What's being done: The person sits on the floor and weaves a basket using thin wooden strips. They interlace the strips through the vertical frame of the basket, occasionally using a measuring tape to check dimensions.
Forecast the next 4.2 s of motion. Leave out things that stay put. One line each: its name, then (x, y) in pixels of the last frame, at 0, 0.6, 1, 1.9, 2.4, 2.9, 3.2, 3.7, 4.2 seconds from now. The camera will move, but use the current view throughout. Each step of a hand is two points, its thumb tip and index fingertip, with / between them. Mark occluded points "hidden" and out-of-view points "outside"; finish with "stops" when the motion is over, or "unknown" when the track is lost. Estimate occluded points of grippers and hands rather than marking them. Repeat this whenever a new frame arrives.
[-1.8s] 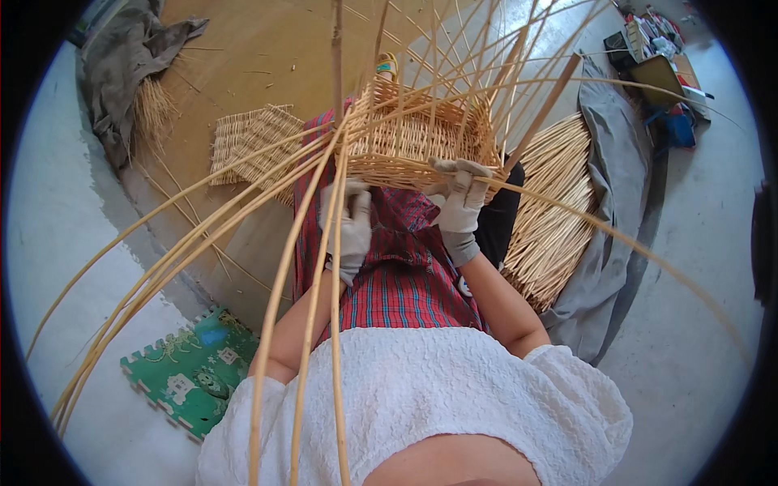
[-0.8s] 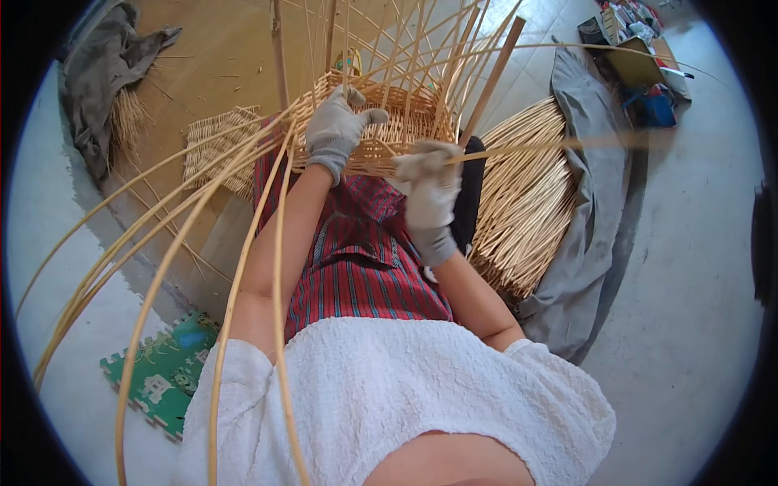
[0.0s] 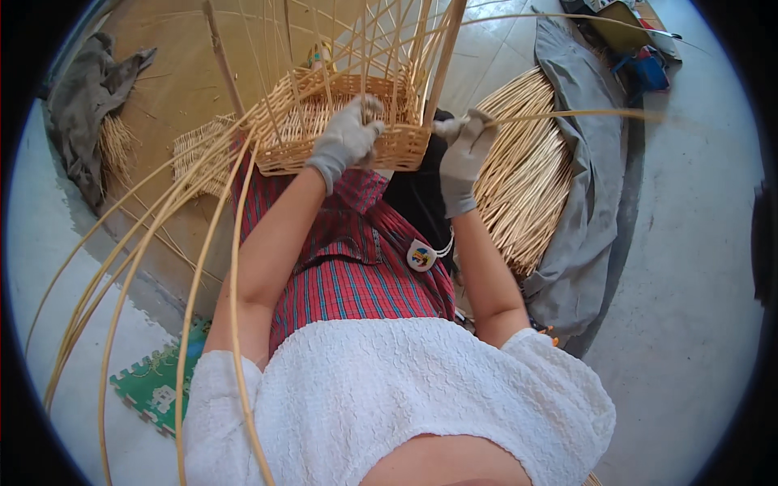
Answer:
left hand: (388, 116)/(379, 117) (403, 120)/(409, 99) (404, 126)/(413, 114) (245, 166)/(249, 152) (276, 173)/(257, 146) (284, 167)/(264, 134) (283, 171)/(265, 141) (316, 150)/(295, 115) (311, 119)/(311, 127)
right hand: (474, 116)/(473, 101) (393, 69)/(396, 51) (486, 72)/(498, 60) (265, 69)/(316, 57) (280, 59)/(331, 41) (241, 57)/(246, 77) (260, 66)/(260, 59) (374, 132)/(355, 142) (311, 52)/(306, 28)

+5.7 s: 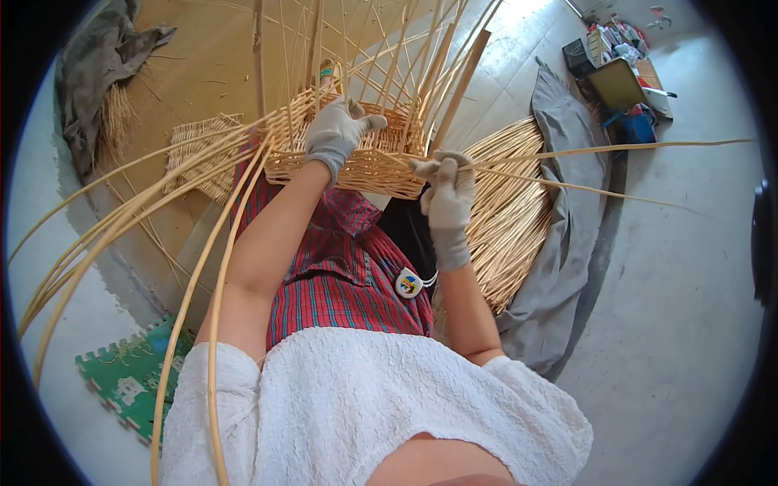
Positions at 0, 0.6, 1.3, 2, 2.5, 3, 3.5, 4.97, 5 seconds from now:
unfinished rectangular wicker basket: (350, 146) (354, 144) (334, 149) (356, 153) (352, 148) (369, 137) (356, 136) (340, 141) (339, 140)
left hand: (381, 122)/(355, 111) (416, 141)/(407, 149) (365, 174)/(377, 131) (407, 189)/(429, 137) (369, 137)/(373, 131) (353, 95)/(362, 116) (468, 57)/(460, 63) (240, 164)/(233, 156) (237, 163)/(228, 156)
right hand: (453, 160)/(449, 156) (468, 106)/(477, 83) (374, 172)/(392, 136) (473, 165)/(483, 162) (431, 116)/(441, 92) (407, 155)/(426, 151) (419, 137)/(431, 131) (408, 127)/(438, 116) (394, 132)/(423, 118)

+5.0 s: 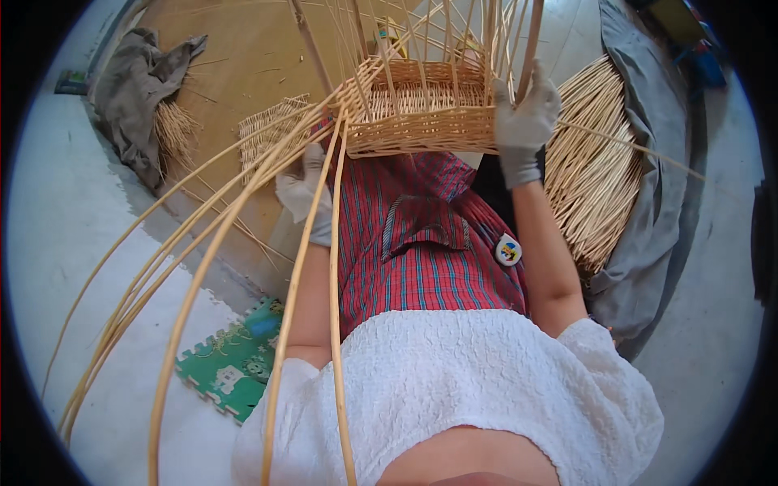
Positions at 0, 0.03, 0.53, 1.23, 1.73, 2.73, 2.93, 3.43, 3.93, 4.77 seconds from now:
unfinished rectangular wicker basket: (419, 109) (417, 110) (443, 113) (419, 87) (411, 84) (406, 91) (406, 87) (425, 89) (428, 95) (423, 95)
left hand: (314, 149)/(305, 142) (311, 149)/(300, 143) (332, 159)/(321, 133) (376, 130)/(346, 109) (381, 119)/(360, 105) (381, 126)/(357, 105) (371, 134)/(348, 118) (425, 121)/(423, 123) (424, 120)/(418, 125) (411, 106)/(415, 118)
right hand: (488, 81)/(518, 66) (474, 89)/(502, 71) (337, 312)/(344, 290) (489, 112)/(488, 103) (402, 50)/(395, 34) (455, 68)/(445, 49) (467, 89)/(447, 83) (442, 127)/(458, 114) (451, 111)/(459, 101) (421, 28)/outside

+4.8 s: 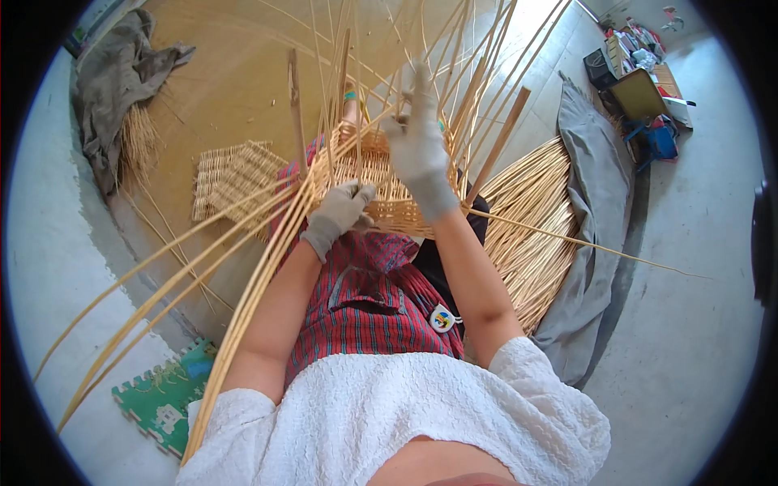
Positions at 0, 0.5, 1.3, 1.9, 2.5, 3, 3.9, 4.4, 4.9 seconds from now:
left hand: (370, 185)/(371, 197) (384, 175)/(365, 157) (417, 180)/(409, 187) (428, 189)/(421, 187) (379, 199)/(370, 185) (286, 216)/(284, 201) (355, 189)/(351, 193) (352, 182)/(351, 188) (366, 181)/(348, 187)
right hand: (399, 118)/(422, 78) (445, 210)/(418, 207) (466, 174)/(471, 146) (517, 196)/(509, 181) (524, 216)/(508, 223) (260, 322)/(235, 300) (390, 133)/(392, 112) (371, 97)/(382, 71) (453, 181)/(437, 176)

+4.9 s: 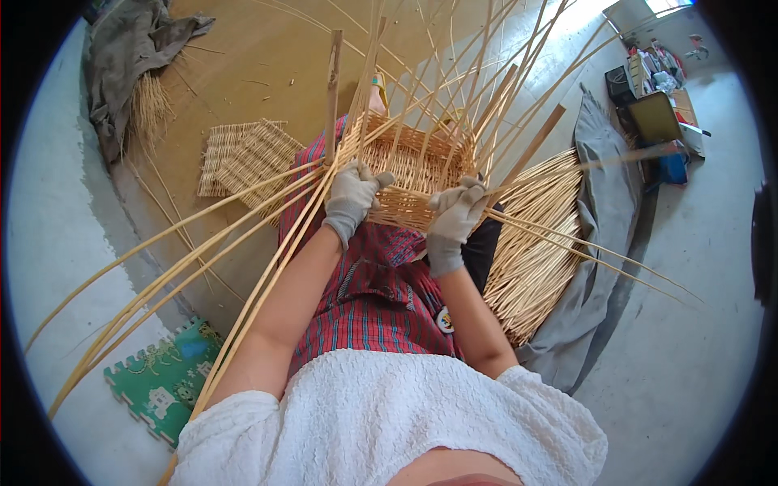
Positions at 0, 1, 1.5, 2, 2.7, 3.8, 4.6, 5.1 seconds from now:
unfinished rectangular wicker basket: (407, 170) (416, 183) (414, 181) (424, 183) (424, 191) (404, 167) (413, 171) (413, 174)
left hand: (389, 173)/(371, 177) (437, 174)/(420, 165) (467, 198)/(464, 194) (427, 220)/(425, 199) (297, 189)/(292, 145) (358, 174)/(345, 160) (367, 206)/(366, 189) (398, 176)/(393, 181)
right hand: (480, 186)/(464, 179) (514, 205)/(506, 205) (536, 198)/(546, 189) (511, 198)/(516, 186) (349, 316)/(353, 307) (383, 74)/(382, 59) (472, 205)/(467, 202) (450, 150)/(454, 129)

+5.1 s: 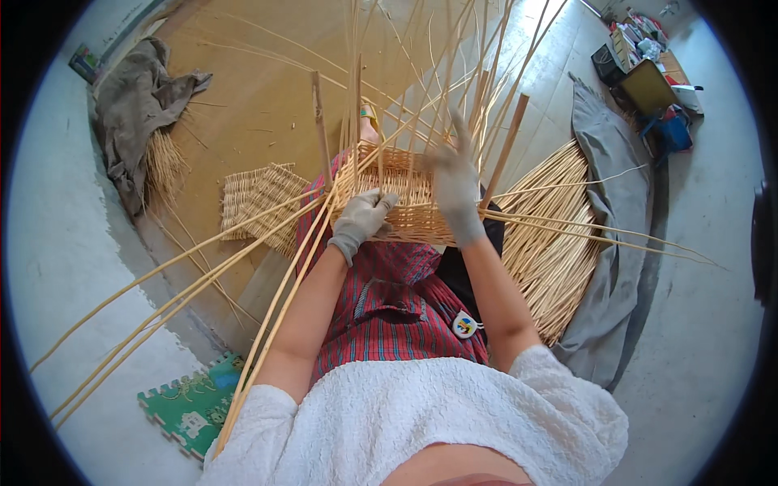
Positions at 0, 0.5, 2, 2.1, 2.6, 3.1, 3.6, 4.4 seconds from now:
unfinished rectangular wicker basket: (404, 192) (431, 194) (422, 205) (436, 207) (428, 200) (413, 191) (403, 184) (402, 187)
left hand: (396, 198)/(393, 203) (405, 177)/(395, 165) (335, 224)/(322, 193) (332, 222)/(322, 192) (330, 228)/(316, 204) (337, 231)/(325, 212) (379, 206)/(372, 204) (382, 173)/(374, 183)
right hand: (435, 163)/(435, 143) (496, 203)/(502, 198) (346, 141)/(398, 141) (348, 137)/(392, 133) (315, 110)/(350, 95) (399, 188)/(383, 199) (442, 203)/(445, 197) (453, 194)/(444, 190)

